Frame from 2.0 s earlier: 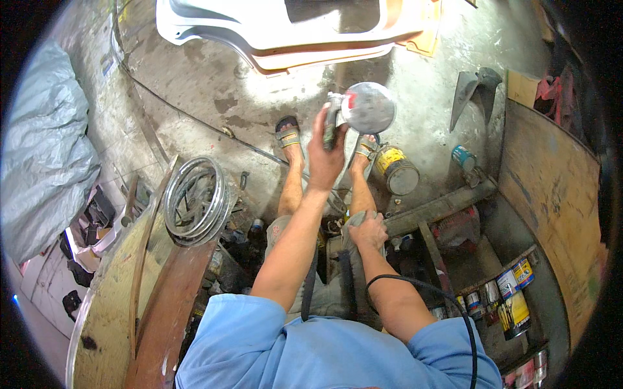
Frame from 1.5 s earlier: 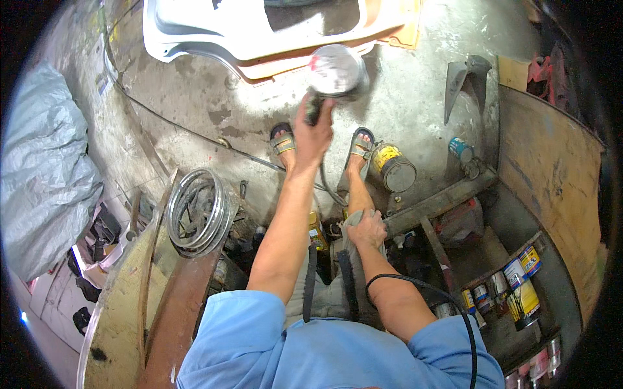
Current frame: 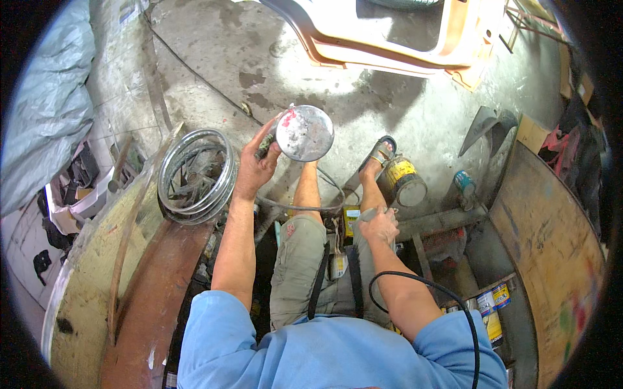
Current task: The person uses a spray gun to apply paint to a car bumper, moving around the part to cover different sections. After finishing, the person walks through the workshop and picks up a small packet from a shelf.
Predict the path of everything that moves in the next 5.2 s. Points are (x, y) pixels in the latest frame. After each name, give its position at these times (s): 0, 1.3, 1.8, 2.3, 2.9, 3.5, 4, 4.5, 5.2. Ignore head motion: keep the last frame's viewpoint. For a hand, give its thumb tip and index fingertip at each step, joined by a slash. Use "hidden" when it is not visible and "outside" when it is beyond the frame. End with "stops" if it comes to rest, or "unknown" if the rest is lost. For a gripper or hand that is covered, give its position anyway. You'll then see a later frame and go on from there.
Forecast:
metal spray gun with paint cup: (297, 135) (295, 111) (219, 84) (268, 92) (200, 52) (248, 100) (216, 32) (275, 67) (229, 16)
black air hose: (297, 207) (309, 205) (277, 195) (278, 199) (272, 182) (271, 197) (268, 180) (281, 196) (268, 173)
left hand: (282, 143)/(272, 120) (288, 127)/(279, 114) (216, 106)/(201, 94) (247, 107)/(241, 93) (199, 77)/(199, 76) (237, 115)/(231, 100) (206, 57)/(212, 69) (262, 80)/(261, 94) (219, 38)/(220, 42)
right hand: (364, 224)/(383, 207) (365, 226)/(382, 216) (363, 221)/(382, 209) (361, 222)/(381, 210) (361, 225)/(379, 212) (359, 225)/(377, 214) (358, 226)/(375, 216) (356, 226)/(374, 217) (359, 221)/(378, 210)

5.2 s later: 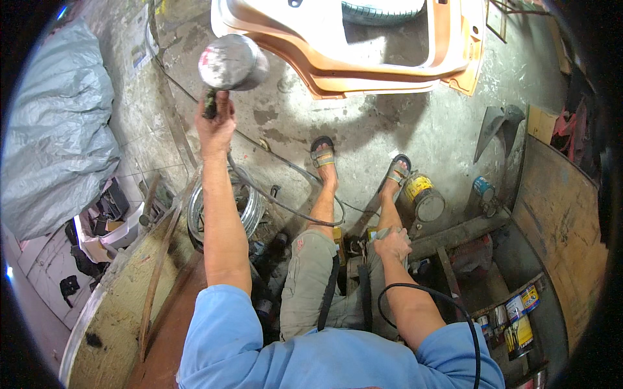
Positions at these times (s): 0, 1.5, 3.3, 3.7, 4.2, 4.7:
metal spray gun with paint cup: (229, 68) (218, 86) (102, 61) (103, 25) (83, 20) hidden
black air hose: (282, 205) (251, 197) (104, 112) (77, 102) (61, 39) hidden
left hand: (224, 90)/(226, 92) (211, 108)/(191, 96) (91, 84)/(97, 71) (86, 46)/(96, 33) (77, 17)/outside unknown
right hand: (378, 241)/(396, 228) (389, 229)/(404, 220) unknown

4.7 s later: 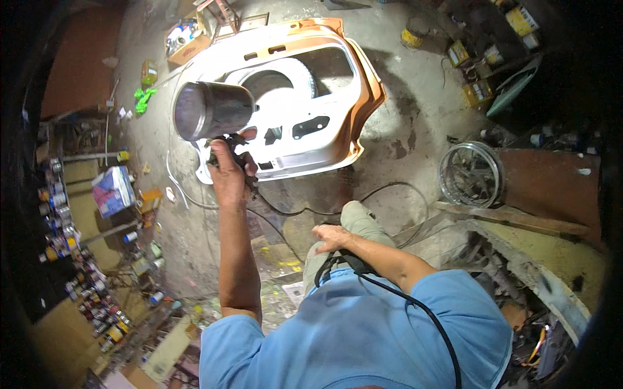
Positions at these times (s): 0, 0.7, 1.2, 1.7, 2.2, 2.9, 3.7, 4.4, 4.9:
metal spray gun with paint cup: (216, 119) (247, 64) (298, 66) (309, 71) (295, 53) (314, 80) (295, 52) (237, 75) (196, 85)
black air hose: (290, 213) (263, 194) (294, 181) (287, 186) (300, 169) (276, 187) (297, 171) (279, 175) (240, 178)
left hand: (210, 141)/(236, 131) (239, 71)/(255, 84) (293, 73)/(293, 85) (301, 77)/(299, 89) (292, 62)/(294, 74) (304, 83)/(301, 94) (291, 60)/(296, 69) (237, 81)/(241, 89) (195, 93)/(200, 101)
right hand: (317, 253)/(315, 229) (315, 232)/(320, 231) (317, 230)/(327, 236) (320, 226)/(326, 231) (320, 224)/(326, 228) (318, 229)/(323, 231) (319, 223)/(323, 227) (307, 225)/(314, 226) (272, 227)/(277, 221)

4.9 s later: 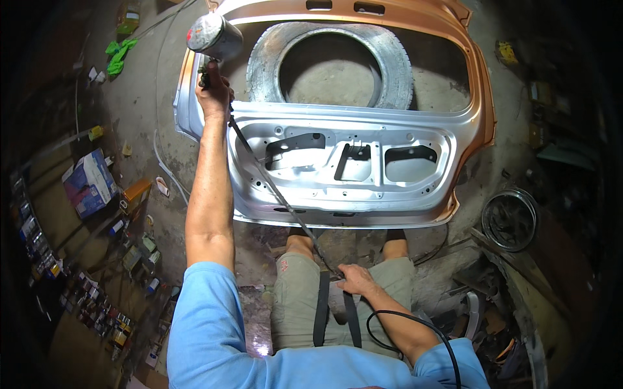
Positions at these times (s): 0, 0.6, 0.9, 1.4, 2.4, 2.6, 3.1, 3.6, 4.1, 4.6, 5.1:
metal spray gun with paint cup: (214, 44) (255, 38) (226, 39) (238, 34) outside outside (466, 4) outside outside outside outside
black air hose: (282, 201) (324, 193) (317, 188) (325, 182) (320, 180) (344, 171) (365, 157) (284, 173) (262, 181) (304, 173) (378, 156)
left hand: (214, 62)/(221, 76) (251, 56)/(265, 69) (227, 57)/(242, 70) (237, 51)/(254, 68) outside/(301, 20) outside/(390, 2) (481, 9)/(465, 17) outside (184, 1)/(181, 25) outside outside
right hand: (338, 285)/(341, 271) (376, 274)/(380, 270) (373, 268)/(377, 265) (376, 266)/(383, 263) (376, 268)/(379, 264) (384, 263)/(386, 261) (386, 261)/(387, 257) (347, 276)/(347, 263) (363, 275)/(362, 267) (376, 268)/(379, 264) (395, 268)/(396, 265)

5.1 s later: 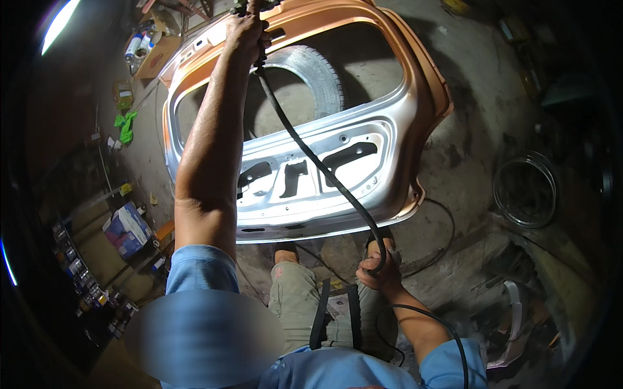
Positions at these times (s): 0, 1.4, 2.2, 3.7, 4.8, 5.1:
metal spray gun with paint cup: (253, 5) (131, 105) (152, 101) (172, 35) (190, 17) (134, 89)
black air hose: (321, 166) (250, 192) (257, 192) (277, 165) (295, 159) (266, 189)
left hand: outside/(266, 12) (129, 102)/(138, 108) (144, 87)/(155, 99) (178, 18)/(181, 37) (197, 11)/(202, 28) (137, 102)/(149, 110)
right hand: (360, 272)/(365, 269) (299, 288)/(310, 290) (326, 287)/(340, 286) (345, 271)/(356, 268) stops

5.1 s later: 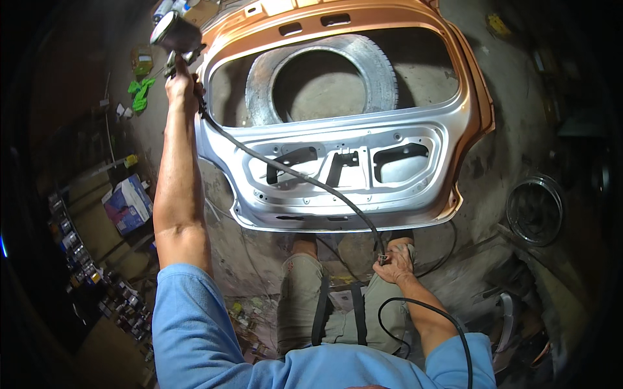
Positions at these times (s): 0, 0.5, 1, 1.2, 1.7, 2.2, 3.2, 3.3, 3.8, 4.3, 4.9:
metal spray gun with paint cup: (177, 41) (227, 76) (388, 33) (386, 37) (252, 76) (188, 127) (164, 256) (167, 257) (131, 264) (93, 213) (119, 145)
black air hose: (302, 176) (350, 189) (412, 188) (410, 187) (364, 188) (335, 189) (266, 321) (261, 317) (199, 311) (134, 266) (119, 192)
left hand: (178, 56)/(190, 69) (230, 87)/(245, 102) (386, 49)/(387, 69) (385, 53)/(383, 75) (255, 89)/(264, 105) (193, 142)/(203, 137) (166, 271)/(176, 259) (170, 273)/(181, 262) (133, 274)/(145, 264) (92, 219)/(93, 219) (111, 154)/(113, 141)
right hand: (377, 264)/(383, 263) (385, 268)/(388, 265) (386, 269)/(389, 267) (385, 271)/(385, 266) (382, 269)/(387, 267) (380, 266)/(387, 258) (338, 300)/(347, 293) (332, 312)/(339, 307) (318, 318)/(322, 317) (268, 294)/(271, 293) (246, 288)/(253, 286)

